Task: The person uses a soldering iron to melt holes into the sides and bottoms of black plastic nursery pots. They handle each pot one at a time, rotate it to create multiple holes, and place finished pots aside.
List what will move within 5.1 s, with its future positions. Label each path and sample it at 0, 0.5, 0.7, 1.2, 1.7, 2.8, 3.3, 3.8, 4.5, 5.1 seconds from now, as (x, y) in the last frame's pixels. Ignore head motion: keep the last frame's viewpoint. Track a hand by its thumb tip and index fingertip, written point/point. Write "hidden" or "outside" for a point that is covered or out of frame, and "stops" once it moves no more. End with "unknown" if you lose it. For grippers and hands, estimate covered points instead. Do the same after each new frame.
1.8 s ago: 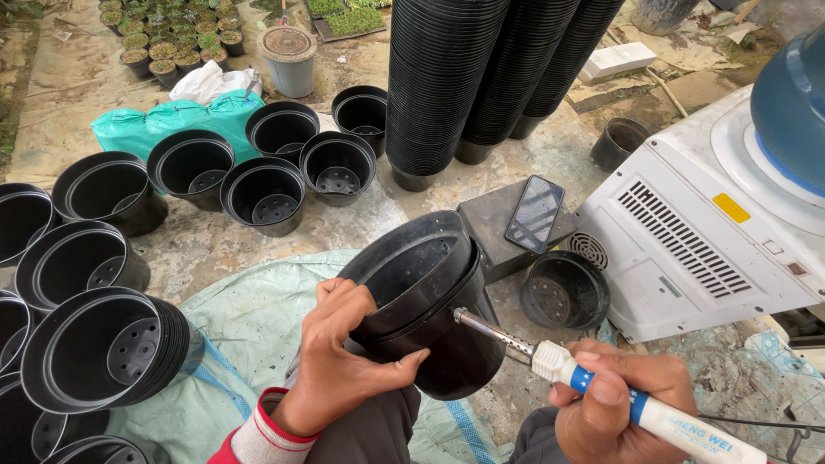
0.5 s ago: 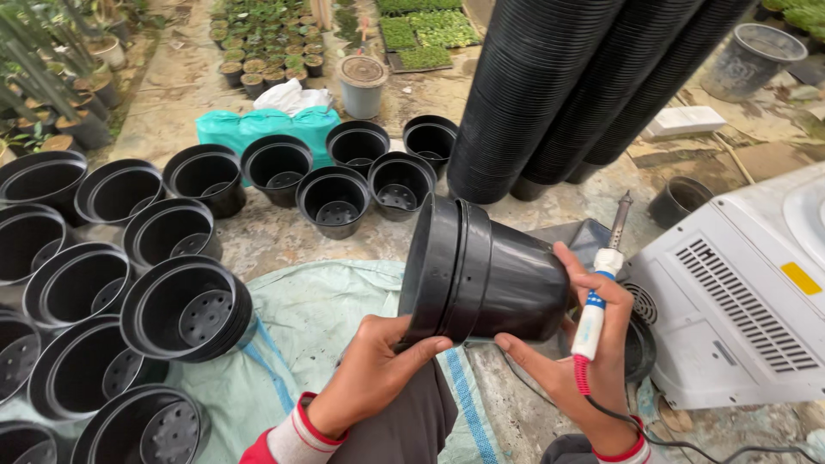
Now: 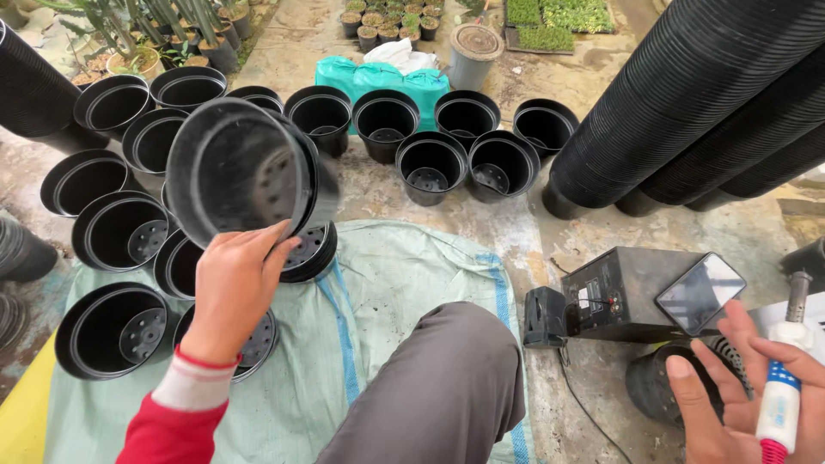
white and blue soldering iron: (785, 367) (787, 384) (788, 395) hidden hidden (797, 378) (753, 358) (765, 354) (818, 376) outside
dusty grey-black plastic pot: (242, 178) (244, 196) (242, 189) (205, 332) (209, 337) (529, 246) (555, 292) (555, 261) (664, 362) (655, 335)
black plastic nursery pot: (313, 187) (298, 223) (284, 229) stops
black plastic nursery pot: (242, 343) (242, 343) (242, 343) (242, 343) (242, 343) (637, 292) (679, 344) (644, 311) (676, 426) (657, 415)
left hand: (295, 243)/(289, 232) (276, 240)/(272, 230) (272, 229)/(260, 218) (247, 380)/(245, 367) (242, 386)/(250, 366) (554, 338)/(549, 320) (591, 435)/(594, 358) (573, 346)/(565, 319) (592, 430)/(602, 395) (595, 387)/(613, 316)
right hand: (680, 352)/(753, 335) (696, 359)/(748, 328) (707, 375)/(751, 346) (739, 323)/(724, 294) (739, 331)/(723, 296) (702, 444)/(791, 342) (662, 408)/(737, 330) (656, 389)/(771, 325) outside/(801, 353) outside

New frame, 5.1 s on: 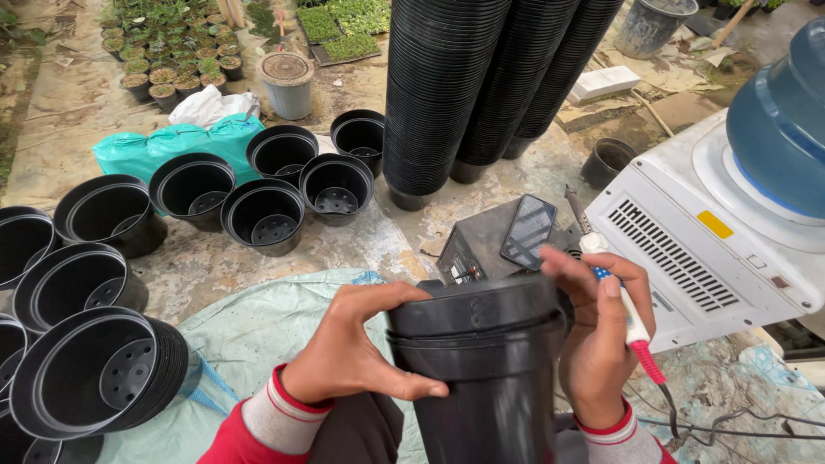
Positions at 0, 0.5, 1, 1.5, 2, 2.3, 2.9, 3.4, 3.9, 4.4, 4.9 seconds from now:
white and blue soldering iron: (603, 273) (631, 289) (622, 348) (589, 387) (583, 400) (567, 408) (564, 406) (561, 402) (554, 398) (552, 392) (714, 365)
dusty grey-black plastic pot: (474, 309) (435, 257) (389, 264) (397, 275) (400, 279) (400, 280) (398, 280) (398, 279) (393, 280) (392, 281) (419, 291)
black plastic nursery pot: (483, 393) (519, 316) (427, 332) (427, 347) (427, 352) (428, 353) (425, 353) (424, 352) (420, 350) (422, 352) (444, 365)
left hand: (439, 389)/(432, 313) (465, 336)/(434, 300) (394, 340)/(368, 294) (392, 350)/(373, 307) (392, 356)/(371, 312) (395, 357)/(373, 322) (396, 360)/(374, 324) (396, 359)/(374, 324) (395, 359)/(371, 329) (398, 359)/(372, 336) (401, 375)/(379, 331)
right hand: (618, 286)/(594, 264) (623, 307)/(609, 268) (675, 377)/(642, 323) (594, 393)/(614, 366) (601, 400)/(605, 380) (586, 413)/(588, 383) (582, 412)/(588, 384) (582, 410)/(584, 384) (559, 397)/(572, 378) (556, 381)/(562, 367) (745, 372)/(705, 350)

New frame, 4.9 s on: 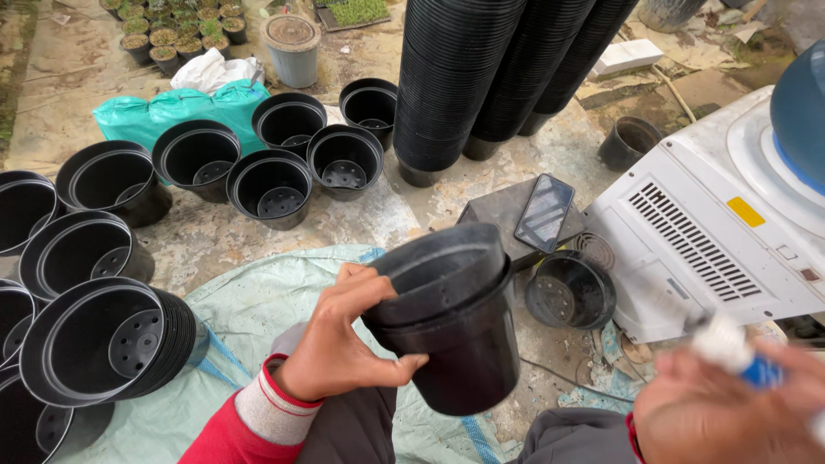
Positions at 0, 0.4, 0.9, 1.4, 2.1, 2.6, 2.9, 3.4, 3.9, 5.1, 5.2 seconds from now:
white and blue soldering iron: (750, 363) (587, 251) (577, 290) (680, 416) (585, 289) (556, 280) (542, 284) (568, 308) (549, 297) (572, 309) (571, 308)
dusty grey-black plastic pot: (436, 273) (502, 313) (489, 280) (425, 260) (380, 218) (390, 246) (389, 260) (392, 276) stops
black plastic nursery pot: (460, 351) (512, 403) (505, 370) (449, 339) (468, 264) (476, 272) (464, 277) (468, 288) stops
left hand: (415, 359)/(393, 314) (435, 396)/(434, 332) (513, 386)/(515, 322) (421, 338)/(386, 280) (405, 296)/(353, 268) (365, 290)/(393, 268) (367, 267)/(400, 284) (398, 229)/(427, 261) (388, 247)/(413, 265) (401, 357)/(407, 255) (400, 356)/(404, 251)
right hand: (786, 373)/(740, 347) (628, 246)/(587, 246) (566, 284)/(563, 272) (759, 421)/(709, 399) (557, 330)/(583, 266) (500, 331)/(544, 243) (506, 299)/(522, 253) (531, 267)/(499, 273) (521, 283)/(511, 269) (540, 272)/(502, 277) (540, 272)/(503, 276)

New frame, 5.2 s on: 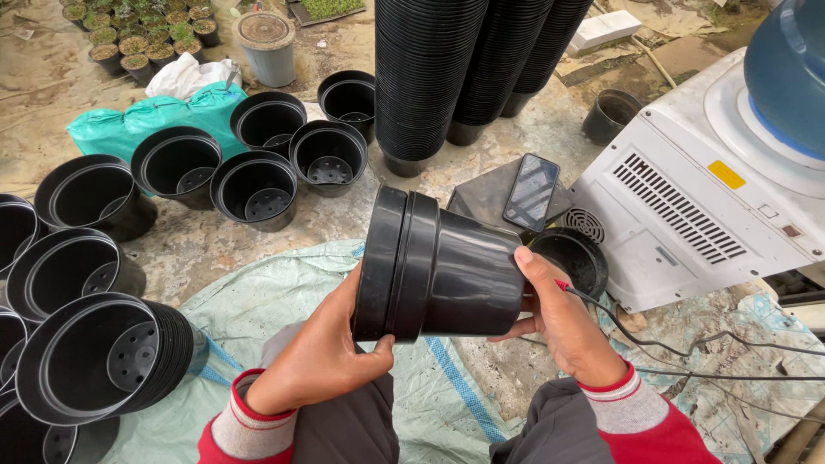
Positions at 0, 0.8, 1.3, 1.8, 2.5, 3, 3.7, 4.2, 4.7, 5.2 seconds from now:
white and blue soldering iron: (561, 284) (558, 283) (559, 282) (540, 261) (557, 261) (538, 262) (569, 378) (524, 383) (515, 377) (514, 375)
dusty grey-black plastic pot: (382, 264) (378, 253) (378, 252) (364, 249) (350, 258) (349, 265) (367, 252) stops
black plastic nursery pot: (458, 275) (459, 265) (459, 264) (449, 262) (446, 278) (436, 282) (439, 257) stops
left hand: (394, 346)/(391, 242) (388, 336)/(395, 247) (388, 337)/(393, 248) (377, 327)/(381, 248) (360, 325)/(366, 249) (364, 322)/(368, 261) (389, 304)/(384, 255) (390, 303)/(383, 254) (394, 304)/(383, 268) (396, 305)/(386, 266)
right hand: (527, 251)/(492, 258) (527, 253)/(499, 258) (529, 255)/(500, 256) (506, 283)/(514, 238) (479, 357)/(532, 249) (480, 346)/(523, 247) (570, 398)/(589, 359) (526, 390)/(534, 358) (516, 381)/(525, 355) (516, 376)/(524, 353)

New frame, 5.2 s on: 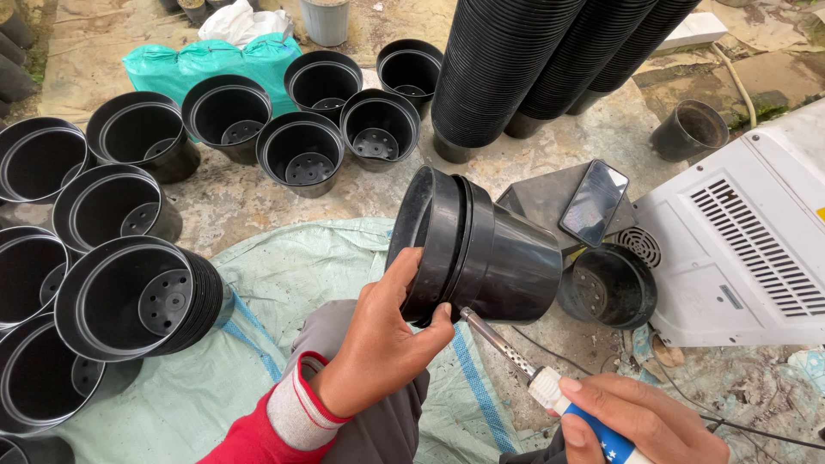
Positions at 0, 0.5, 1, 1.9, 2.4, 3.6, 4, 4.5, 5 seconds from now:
white and blue soldering iron: (565, 406) (562, 404) (552, 399) (753, 378) (629, 292) (635, 312) (629, 322) (712, 391) (640, 423)
dusty grey-black plastic pot: (425, 245) (422, 245) (418, 242) (416, 242) (438, 268) (402, 280) (401, 281) (418, 281) (422, 278)
black plastic nursery pot: (505, 260) (502, 258) (499, 254) (497, 250) (542, 288) (505, 312) (501, 314) (513, 305) (516, 288)
left hand: (448, 309)/(444, 264) (450, 309)/(448, 264) (450, 314)/(449, 253) (444, 305)/(436, 247) (450, 358)/(457, 255) (408, 316)/(430, 267) (410, 315)/(429, 291) (440, 341)/(450, 316) (461, 343)/(467, 323)
right hand: (566, 408)/(580, 385) (560, 407)/(577, 383) (543, 404)/(564, 381) (739, 383)/(737, 335) (566, 332)/(608, 248) (516, 382)/(589, 320) (525, 384)/(587, 330) (734, 369)/(689, 365) (645, 434)/(644, 403)

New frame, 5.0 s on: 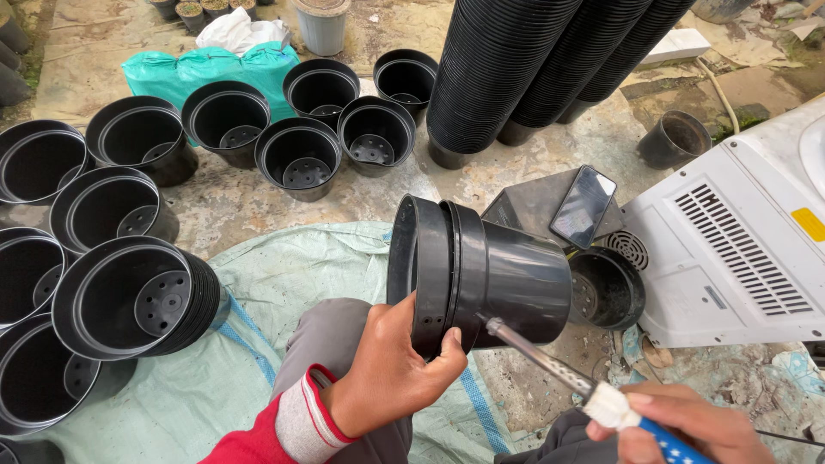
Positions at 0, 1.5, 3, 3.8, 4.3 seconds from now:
white and blue soldering iron: (629, 416) (590, 415) (638, 278) (655, 298) (658, 330)
dusty grey-black plastic pot: (419, 273) (417, 276) (274, 243) (102, 188) (297, 147)
black plastic nursery pot: (509, 281) (502, 274) (448, 213) (115, 308) (115, 308)
left hand: (456, 336)/(463, 317) (465, 339)/(468, 314) (340, 308)/(329, 296) (199, 238)/(182, 221) (321, 192)/(322, 164)
right hand: (634, 427)/(633, 397) (579, 407)/(607, 399) (586, 311)/(636, 230) (638, 309)/(645, 261) (645, 313)/(629, 296)

